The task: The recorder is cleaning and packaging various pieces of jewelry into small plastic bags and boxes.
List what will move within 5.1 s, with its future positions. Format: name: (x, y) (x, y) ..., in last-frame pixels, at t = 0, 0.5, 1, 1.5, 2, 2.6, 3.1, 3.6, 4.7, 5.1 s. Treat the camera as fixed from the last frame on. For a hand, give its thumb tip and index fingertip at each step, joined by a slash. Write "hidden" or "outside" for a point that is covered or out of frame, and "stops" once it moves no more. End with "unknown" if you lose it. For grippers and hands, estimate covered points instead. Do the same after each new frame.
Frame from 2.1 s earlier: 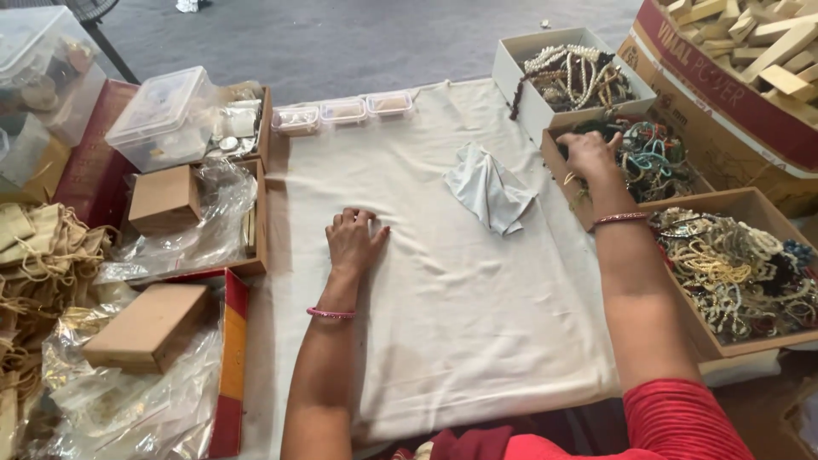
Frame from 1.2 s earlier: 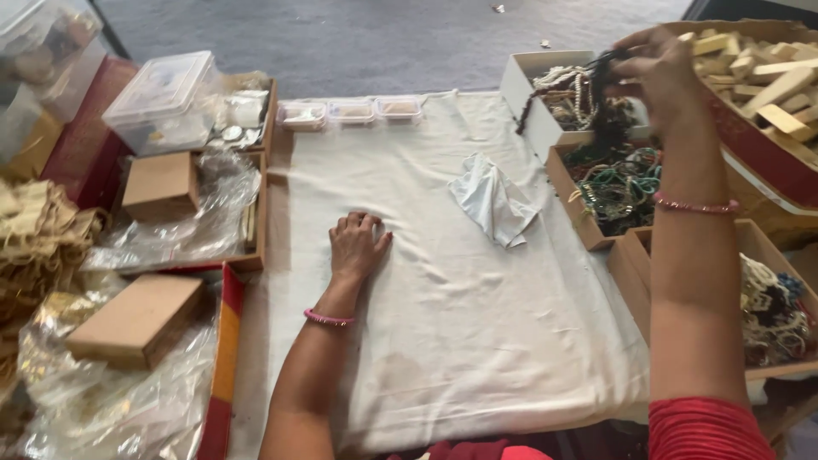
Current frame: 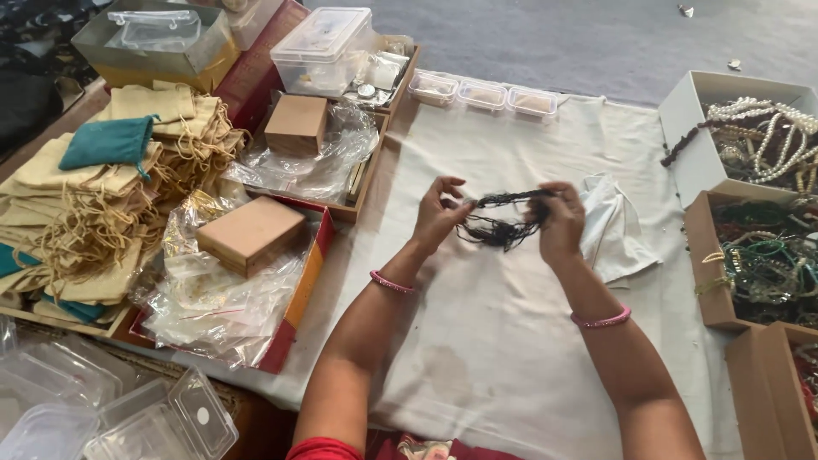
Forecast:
black multi-strand bead necklace: (500, 220) (489, 213) (493, 227) (491, 228) (493, 232) (494, 235) (497, 236) (497, 235) (504, 200) (496, 194)
white wiping cloth: (613, 230) (613, 230) (613, 230) (613, 230) (613, 230) (613, 230) (613, 230) (613, 230) (613, 230) (612, 183)
left hand: (473, 207)/(467, 187) (456, 203)/(453, 190) (475, 215)/(484, 206) (474, 219)/(472, 219) (488, 216)/(487, 214) (489, 221)/(489, 218) (493, 222)/(494, 218) (492, 219)/(495, 216) (405, 185)/(406, 174) (394, 187)/(393, 181)
right hand: (539, 196)/(538, 188) (505, 201)/(518, 180) (501, 208)/(504, 211) (495, 218)/(492, 213) (493, 222)/(494, 216) (501, 218)/(498, 213) (502, 225)/(497, 215) (505, 219)/(502, 213) (620, 203)/(634, 191) (613, 195)/(609, 186)

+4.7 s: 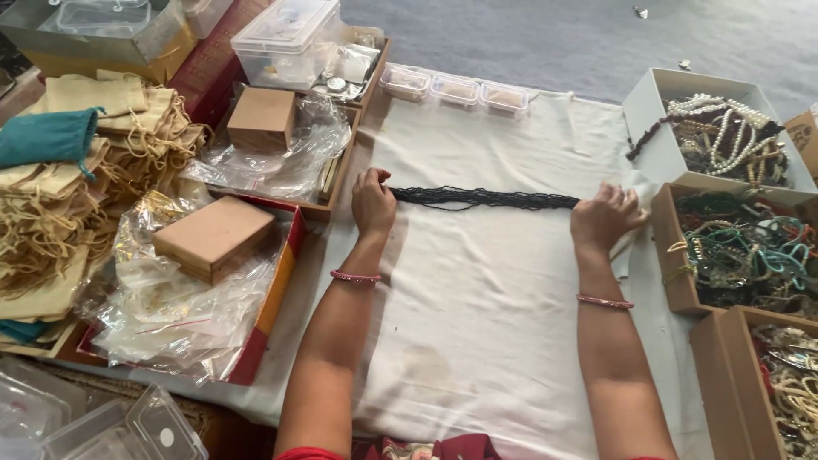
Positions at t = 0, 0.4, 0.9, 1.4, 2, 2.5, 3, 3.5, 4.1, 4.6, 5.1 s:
white wiping cloth: (631, 217) (570, 180) (404, 171) (599, 191) (323, 191) (570, 199) (370, 179) (543, 173) (540, 173) (605, 176) (593, 173)
left hand: (384, 185)/(385, 174) (373, 187)/(372, 180) (370, 190)/(368, 176) (377, 190)/(375, 175) (390, 195)/(393, 188) (393, 188)/(390, 189) (389, 187)/(386, 184) (387, 188)/(384, 183) (382, 190)/(387, 181) (379, 186)/(382, 178) (398, 196)/(392, 188)
right hand: (594, 199)/(607, 187) (587, 191)/(583, 182) (424, 202)/(416, 184) (610, 204)/(609, 199) (452, 199)/(430, 184) (615, 206)/(610, 195) (404, 215)/(398, 185) (577, 196)/(579, 181) (561, 192)/(564, 193) (567, 203)/(569, 192) (602, 201)/(610, 189)

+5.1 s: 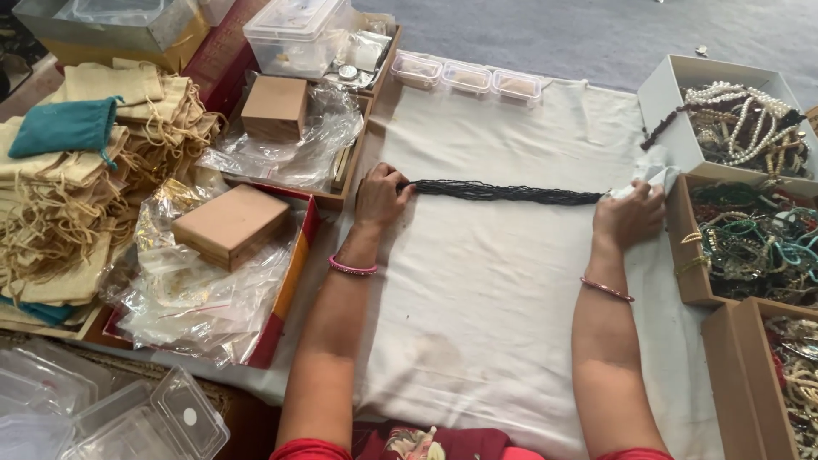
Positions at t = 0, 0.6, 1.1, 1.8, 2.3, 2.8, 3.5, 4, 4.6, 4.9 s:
black multi-strand bead necklace: (506, 193) (484, 192) (509, 193) (510, 196) (504, 189) (490, 191) (509, 196) (536, 203) (493, 197) (531, 202)
white wiping cloth: (649, 179) (493, 165) (548, 135) (582, 170) (542, 175) (492, 178) (542, 178) (467, 189) (483, 173) (473, 185)
right hand: (620, 200)/(629, 188) (487, 197)/(488, 177) (543, 179)/(540, 164) (583, 185)/(577, 172) (560, 189)/(551, 185) (519, 198)/(491, 179) (538, 177)/(535, 177) (497, 202)/(473, 196) (508, 189)/(493, 180) (481, 203)/(473, 192)

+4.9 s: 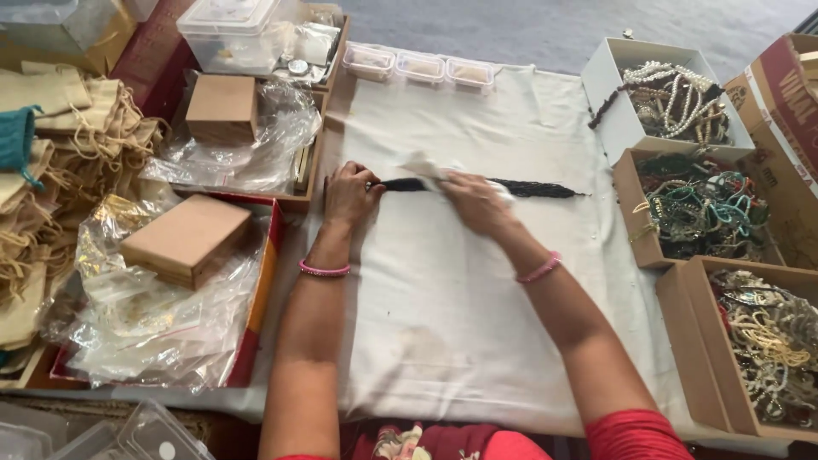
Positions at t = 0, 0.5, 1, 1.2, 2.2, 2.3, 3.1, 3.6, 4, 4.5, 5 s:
black multi-strand bead necklace: (498, 187) (477, 187) (493, 187) (476, 184) (462, 185) (480, 186) (472, 191) (450, 180) (445, 189) (454, 180) (463, 176)
white wiping cloth: (441, 175) (570, 167) (435, 174) (500, 169) (462, 172) (505, 172) (538, 175) (517, 139) (429, 173) (457, 145) (546, 146)
left hand: (384, 189)/(379, 181) (386, 183)/(379, 178) (385, 187)/(378, 179) (385, 186)/(377, 179) (388, 186)/(381, 180) (387, 188)/(380, 181) (374, 199)/(367, 192) (370, 214)/(362, 202) (374, 215)/(365, 201) (384, 213)/(370, 195) (379, 209)/(366, 200)
right hand: (451, 193)/(441, 183) (564, 177)/(567, 180) (456, 187)/(429, 176) (521, 184)/(505, 175) (489, 190)/(465, 177) (526, 187)/(509, 176) (553, 179)/(549, 181) (517, 142)/(509, 135) (452, 182)/(423, 172) (477, 171)/(458, 150) (543, 156)/(541, 155)

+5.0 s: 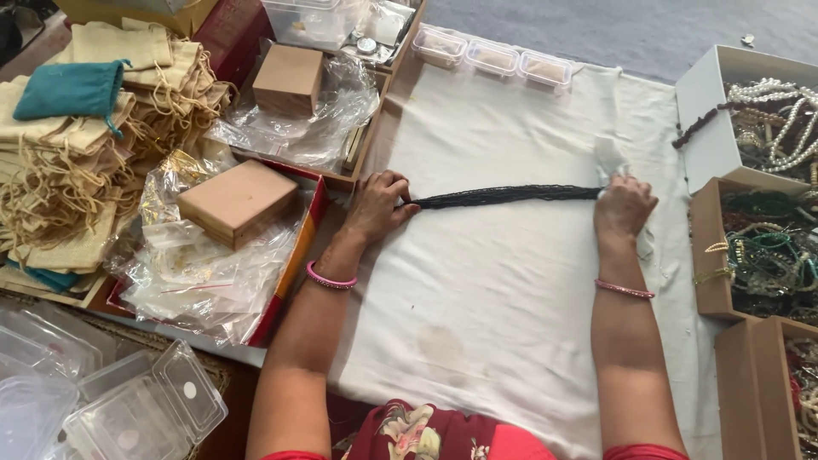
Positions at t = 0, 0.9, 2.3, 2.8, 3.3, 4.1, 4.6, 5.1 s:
white wiping cloth: (616, 172) (614, 174) (501, 189) (582, 156) (609, 192) (679, 204) (679, 204) (645, 162)
left hand: (419, 211)/(408, 200) (419, 212)/(413, 203) (420, 210)/(415, 201) (421, 214)/(415, 189) (414, 202)/(411, 197) (407, 181)/(402, 178) (400, 184)/(401, 172) (412, 187)/(393, 187)
right hand: (610, 183)/(608, 181) (605, 190)/(594, 173) (476, 226)/(486, 182) (591, 182)/(580, 157) (611, 191)/(598, 188) (612, 204)/(611, 194) (622, 188)/(629, 187) (648, 188)/(639, 165)

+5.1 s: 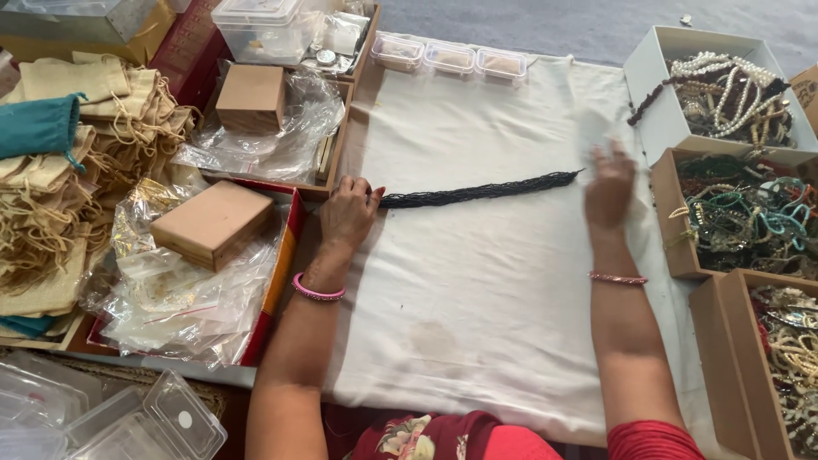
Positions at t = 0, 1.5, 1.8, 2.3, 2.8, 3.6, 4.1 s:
black multi-strand bead necklace: (479, 192) (491, 191) (488, 191) (511, 199) (526, 197) (496, 199) (499, 199)
white wiping cloth: (601, 143) (645, 179) (637, 192) (640, 182) (455, 211) (476, 195) (636, 205)
left hand: (385, 190)/(366, 192) (396, 203)/(373, 205) (398, 212)/(380, 207) (405, 214)/(392, 208) (401, 216)/(390, 209) (405, 218)/(390, 213) (416, 221)/(406, 203)
right hand: (606, 167)/(596, 147) (629, 179)/(639, 153) (589, 178)/(582, 171) (625, 192)/(633, 178) (454, 222)/(430, 211) (493, 211)/(471, 192) (513, 181)/(530, 149)

